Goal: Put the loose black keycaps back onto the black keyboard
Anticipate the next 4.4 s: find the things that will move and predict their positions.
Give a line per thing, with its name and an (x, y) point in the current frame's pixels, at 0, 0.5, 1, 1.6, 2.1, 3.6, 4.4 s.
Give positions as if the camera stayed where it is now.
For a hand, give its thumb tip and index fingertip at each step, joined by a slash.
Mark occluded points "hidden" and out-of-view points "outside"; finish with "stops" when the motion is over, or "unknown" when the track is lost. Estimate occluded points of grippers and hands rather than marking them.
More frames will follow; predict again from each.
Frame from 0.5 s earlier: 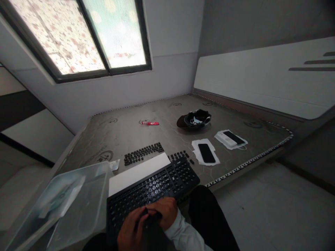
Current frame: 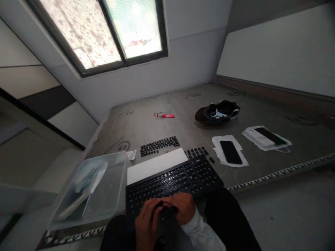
black-handled prying tool: (171, 211) (174, 204) (177, 200) (178, 203) (177, 204) (181, 215) (169, 194)
black keycap: (161, 204) (144, 175) (159, 148) hidden hidden (145, 163) (145, 163)
left hand: (157, 209)/(160, 203) (146, 180)/(142, 175) (159, 150)/(158, 148) (161, 152)/(160, 149) (160, 151)/(160, 148) (163, 212)/(163, 200) (164, 208)/(163, 199)
right hand: (165, 203)/(161, 201) (171, 194)/(167, 193) (174, 189)/(170, 189) (173, 192)/(169, 191) (173, 192)/(169, 191) (185, 198)/(183, 209) (167, 178)/(173, 194)

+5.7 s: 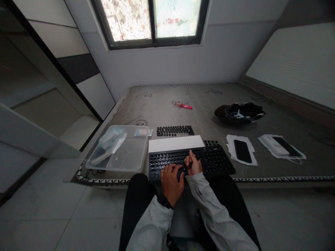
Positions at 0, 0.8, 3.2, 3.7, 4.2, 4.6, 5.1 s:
black-handled prying tool: (188, 167) (189, 166) (192, 171) (190, 169) (188, 176) stops
left hand: (182, 173)/(182, 167) (182, 174)/(182, 167) (179, 169)/(180, 168) (173, 167)/(176, 164) (175, 169)/(178, 165) stops
right hand: (191, 150)/(191, 162) (190, 151)/(189, 162) (181, 167)/(185, 177) (184, 166)/(182, 165) (180, 170)/(178, 167) stops

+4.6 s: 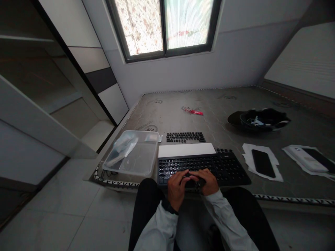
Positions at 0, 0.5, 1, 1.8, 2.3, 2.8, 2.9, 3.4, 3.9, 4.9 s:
black-handled prying tool: (200, 183) (200, 183) (210, 176) (214, 178) (214, 177) (214, 177) (215, 177) (232, 173) (218, 176) (204, 171)
black keycap: (187, 174) (187, 175) (180, 152) (189, 139) hidden hidden hidden (185, 141) stops
left hand: (188, 177)/(189, 171) (187, 178)/(189, 173) (183, 154)/(181, 150) (189, 141)/(189, 138) (190, 141)/(188, 139) (191, 140)/(189, 137) (192, 137)/(191, 135) (190, 170)/(191, 168) (199, 183)/(196, 174) (197, 183)/(195, 174)
right hand: (192, 176)/(189, 174) (191, 177)/(189, 174) (204, 168)/(200, 171) (209, 167)/(208, 173) (209, 166)/(209, 173) (209, 166)/(207, 173) (209, 167)/(207, 172) (224, 164)/(215, 169) (222, 167)/(216, 174) (204, 157)/(204, 168)

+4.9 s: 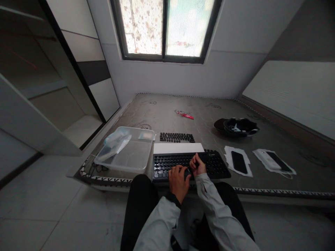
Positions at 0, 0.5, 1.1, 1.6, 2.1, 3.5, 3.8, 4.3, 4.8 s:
black-handled prying tool: (196, 165) (193, 165) (192, 162) (195, 163) (198, 164) (201, 169) (210, 172) (204, 171) (202, 172)
right hand: (197, 153)/(196, 163) (194, 152)/(193, 162) (188, 154)/(189, 162) unknown

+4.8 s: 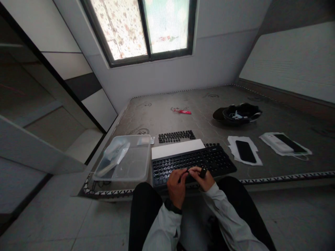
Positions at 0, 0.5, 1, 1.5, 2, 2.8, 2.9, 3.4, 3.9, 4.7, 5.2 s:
black-handled prying tool: (203, 173) (201, 172) (202, 172) (202, 172) (201, 169) (200, 167) (200, 166) (199, 169) (199, 170) (198, 169) (218, 162)
black keycap: (188, 171) (188, 172) (188, 172) (188, 173) (189, 176) (180, 135) (181, 135) (183, 139) (181, 142) stops
left hand: (186, 174)/(187, 171) (188, 175)/(187, 169) (187, 174)/(188, 170) (189, 176)/(188, 172) (190, 178)/(190, 173) (182, 136)/(181, 133) (183, 136)/(182, 133) (184, 139)/(183, 137) (183, 140)/(182, 138) (183, 139)/(182, 136) (187, 142)/(185, 143)
right hand: (190, 172)/(188, 173) (190, 171)/(189, 176) (191, 171)/(187, 176) (191, 170)/(189, 174) (192, 170)/(188, 176) (193, 168)/(187, 176) (193, 167)/(187, 175) (193, 166)/(186, 176) (192, 167)/(185, 177) (192, 167)/(184, 178) (210, 161)/(202, 166)

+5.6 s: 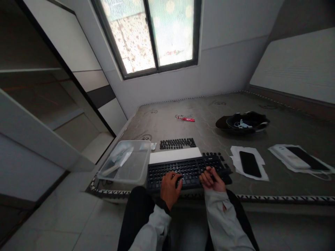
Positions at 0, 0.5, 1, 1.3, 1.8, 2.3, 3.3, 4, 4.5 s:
black-handled prying tool: (213, 176) (209, 184) (202, 183) (200, 181) (201, 187) stops
left hand: (181, 181)/(182, 176) (185, 184)/(185, 177) (187, 184)/(184, 177) (186, 184)/(184, 177) (187, 187)/(185, 180) stops
right hand: (211, 169)/(207, 171) (211, 177)/(206, 179) (202, 175)/(199, 178) (200, 173)/(197, 175) (202, 178)/(198, 180) stops

